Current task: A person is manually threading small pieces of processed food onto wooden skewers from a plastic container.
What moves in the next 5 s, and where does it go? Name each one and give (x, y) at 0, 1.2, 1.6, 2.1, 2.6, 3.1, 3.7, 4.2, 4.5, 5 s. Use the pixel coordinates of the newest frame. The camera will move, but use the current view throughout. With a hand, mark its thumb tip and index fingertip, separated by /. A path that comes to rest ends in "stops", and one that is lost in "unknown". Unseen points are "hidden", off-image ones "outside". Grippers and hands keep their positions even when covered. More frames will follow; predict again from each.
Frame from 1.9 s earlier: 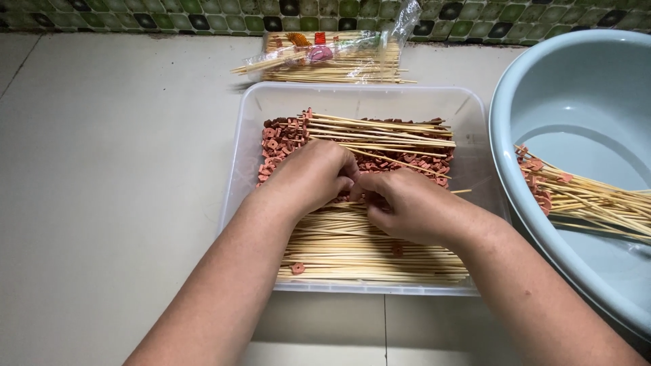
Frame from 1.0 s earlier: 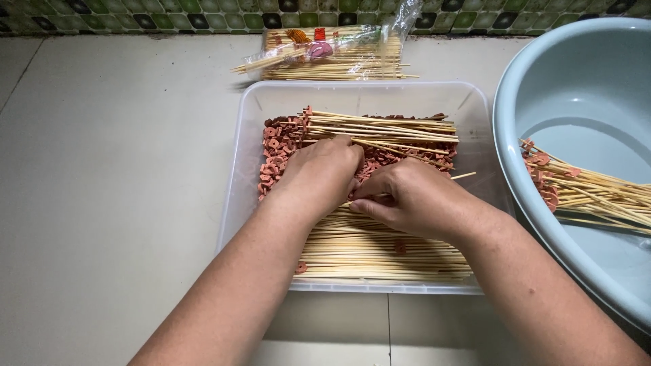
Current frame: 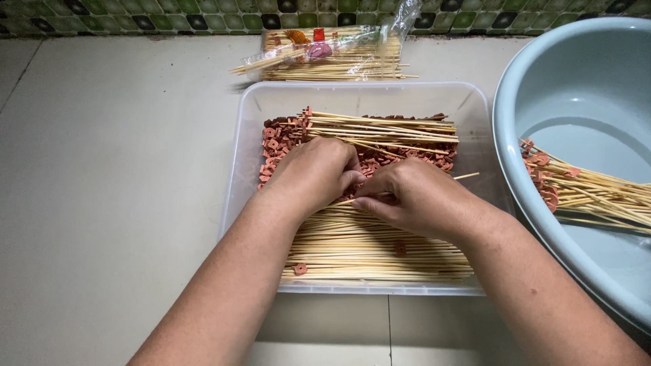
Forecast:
wooden skewer: (405, 190) (376, 133) (377, 132) (387, 123) (386, 150) stops
wooden skewer: hidden hidden hidden hidden hidden (391, 240) (384, 144) (371, 142) (371, 146) (370, 140)
small reddish food slice: hidden (320, 95) (321, 91) (322, 89) (323, 114) stops
left hand: (352, 180)/(345, 184) (296, 93)/(301, 84) (315, 89)/(317, 82) (293, 69)/(301, 62) (302, 74)/(309, 66) (304, 80)/(310, 68) (299, 75)/(301, 64) (307, 85)/(306, 66) (319, 94)/(318, 72) (316, 95)/(321, 78)
right hand: (369, 207)/(364, 202) (398, 153)/(368, 122) (396, 150)/(369, 124) (411, 144)/(383, 119) (356, 249)/(355, 235) (364, 240)/(362, 238) (370, 167)/(351, 144) (379, 160)/(349, 132) (377, 165)/(347, 135) (379, 160)/(350, 130)

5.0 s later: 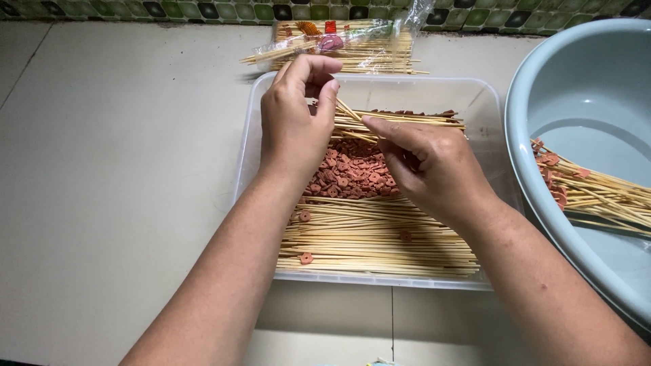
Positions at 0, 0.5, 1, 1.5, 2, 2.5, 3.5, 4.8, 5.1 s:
wooden skewer: (380, 134) (383, 131) (385, 132) (390, 135) (385, 124) (374, 101) (379, 113) stops
wooden skewer: hidden hidden hidden hidden hidden hidden hidden (392, 231) (391, 218)
left hand: (328, 87)/(334, 70) (327, 86)/(331, 69) (335, 91)/(335, 67) (343, 98)/(351, 72) (315, 86)/(319, 68) (300, 90)/(300, 68) (331, 232)/(329, 227) (342, 234)/(349, 222) (333, 210)/(347, 215)
right hand: (390, 155)/(362, 123) (393, 151)/(367, 121) (397, 151)/(370, 120) (398, 148)/(371, 119) (407, 141)/(398, 128) (418, 143)/(400, 118) (421, 262)/(420, 250) (380, 247)/(371, 250) (413, 230)/(389, 233)

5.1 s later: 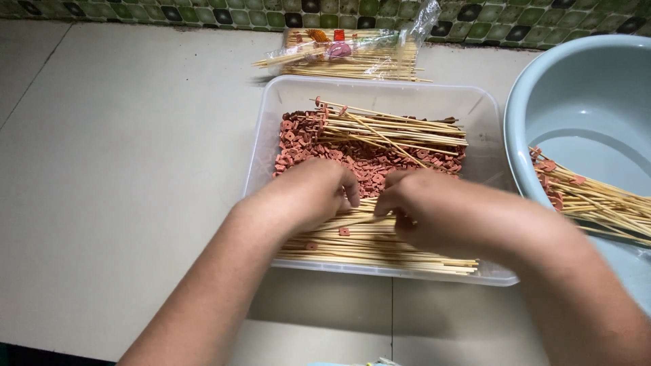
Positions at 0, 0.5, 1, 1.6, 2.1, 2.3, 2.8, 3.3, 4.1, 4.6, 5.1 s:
wooden skewer: (392, 215) (404, 108) (354, 133) (361, 143) (362, 140) (363, 139) (358, 133) (358, 117) (356, 122) (359, 124) (365, 126)
small reddish food slice: hidden hidden hidden hidden hidden hidden hidden (310, 94) (292, 86) (296, 85) (302, 101)
left hand: (335, 206)/(348, 211) (348, 150)/(340, 152) (347, 194)/(351, 169) (332, 186)/(333, 173) (330, 184)/(332, 183) (332, 182)/(331, 185) (334, 157)/(335, 160) (302, 93)/(308, 95) (285, 86)/(291, 88) (293, 86)/(289, 81) (302, 108)/(304, 96)
right hand: (412, 226)/(389, 229) (436, 129)/(416, 113) (384, 148)/(372, 145) (387, 154)/(369, 149) (389, 152)/(370, 144) (389, 153)/(372, 144) (393, 151)/(372, 140) (394, 142)/(366, 120) (394, 146)/(362, 122) (389, 145)/(363, 122) (396, 147)/(368, 122)

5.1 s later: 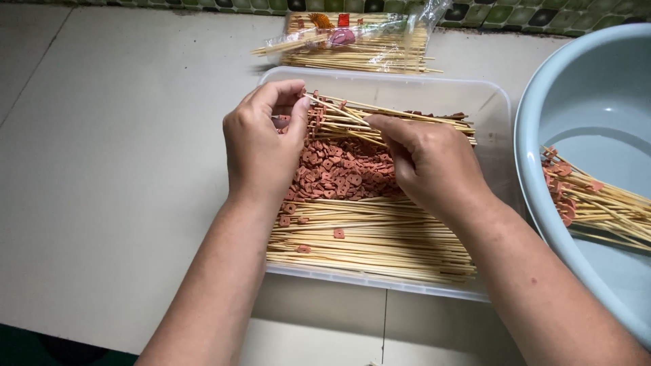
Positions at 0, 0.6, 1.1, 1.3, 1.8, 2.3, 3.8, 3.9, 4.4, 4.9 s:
wooden skewer: (366, 123) (392, 123) (393, 123) (391, 121) (397, 115) (396, 128) (402, 136) (402, 136) hidden hidden
wooden skewer: hidden hidden hidden hidden hidden hidden (393, 242) (393, 238) (364, 122) (370, 124)
small reddish food slice: (302, 95) (314, 93) (312, 94) (312, 88) (314, 91) (333, 91) (341, 93) stops
left hand: (300, 103)/(302, 90) (300, 114)/(305, 96) (300, 119)/(301, 94) (312, 131)/(304, 80) (325, 126)/(323, 122) (340, 190)/(348, 181) (346, 175)/(354, 167) (345, 161)/(355, 157) (296, 74)/(303, 65) (299, 85)/(309, 68)
right hand: (399, 145)/(370, 118) (399, 128)/(385, 122) (396, 127)/(388, 130) (402, 122)/(387, 129) (417, 122)/(390, 125) (410, 139)/(387, 133) (345, 244)/(358, 247) (345, 237)/(358, 243) (381, 140)/(366, 128) (385, 138)/(363, 115)

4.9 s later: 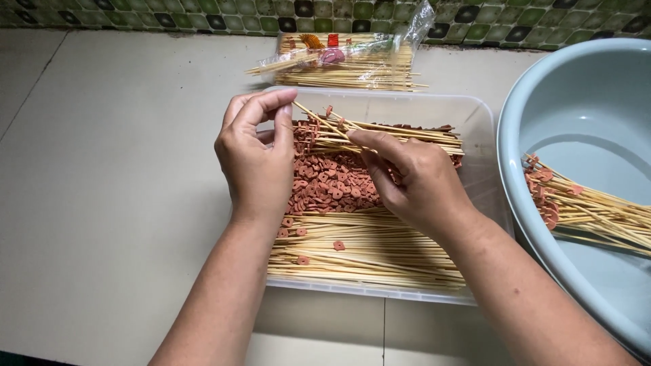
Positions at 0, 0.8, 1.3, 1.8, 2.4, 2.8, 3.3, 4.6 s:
wooden skewer: (354, 142) (342, 139) (346, 140) (345, 139) (344, 139) (346, 141) (354, 143) (370, 135)
left hand: (285, 108)/(293, 92) (271, 101)/(270, 86) (275, 101)/(274, 89) (271, 100)/(268, 87) (271, 103)/(267, 88) (278, 106)/(272, 87) (289, 108)/(276, 77) (283, 115)/(283, 91)
right hand: (370, 155)/(348, 134) (370, 160)/(352, 138) (379, 164)/(360, 147) (378, 162)/(359, 143) (377, 164)/(360, 144) (377, 162)/(360, 144) (376, 161)/(360, 142) (389, 139)/(384, 135)

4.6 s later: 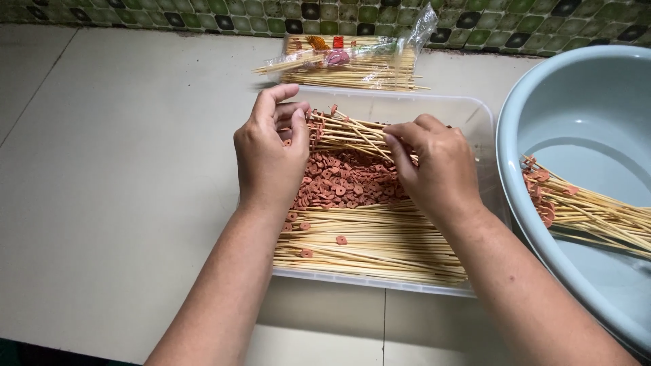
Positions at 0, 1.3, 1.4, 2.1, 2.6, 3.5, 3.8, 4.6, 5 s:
wooden skewer: hidden hidden hidden hidden (401, 253) (367, 164) (368, 152) stops
small reddish food slice: hidden hidden hidden hidden (342, 182) hidden hidden (312, 121) (316, 124)
left hand: (294, 114)/(294, 92) (338, 202)/(341, 194) (337, 201)/(339, 195) (331, 198)/(330, 194) (334, 190)/(334, 185) (304, 124)/(317, 117) (298, 116)/(305, 108) (306, 120)/(309, 113) (308, 125)/(314, 119)
right hand: (392, 139)/(388, 135) (410, 146)/(397, 136) (383, 162)/(377, 158) (360, 250)/(369, 246) (363, 254)/(374, 250) (371, 169)/(359, 158) (376, 162)/(359, 146) stops

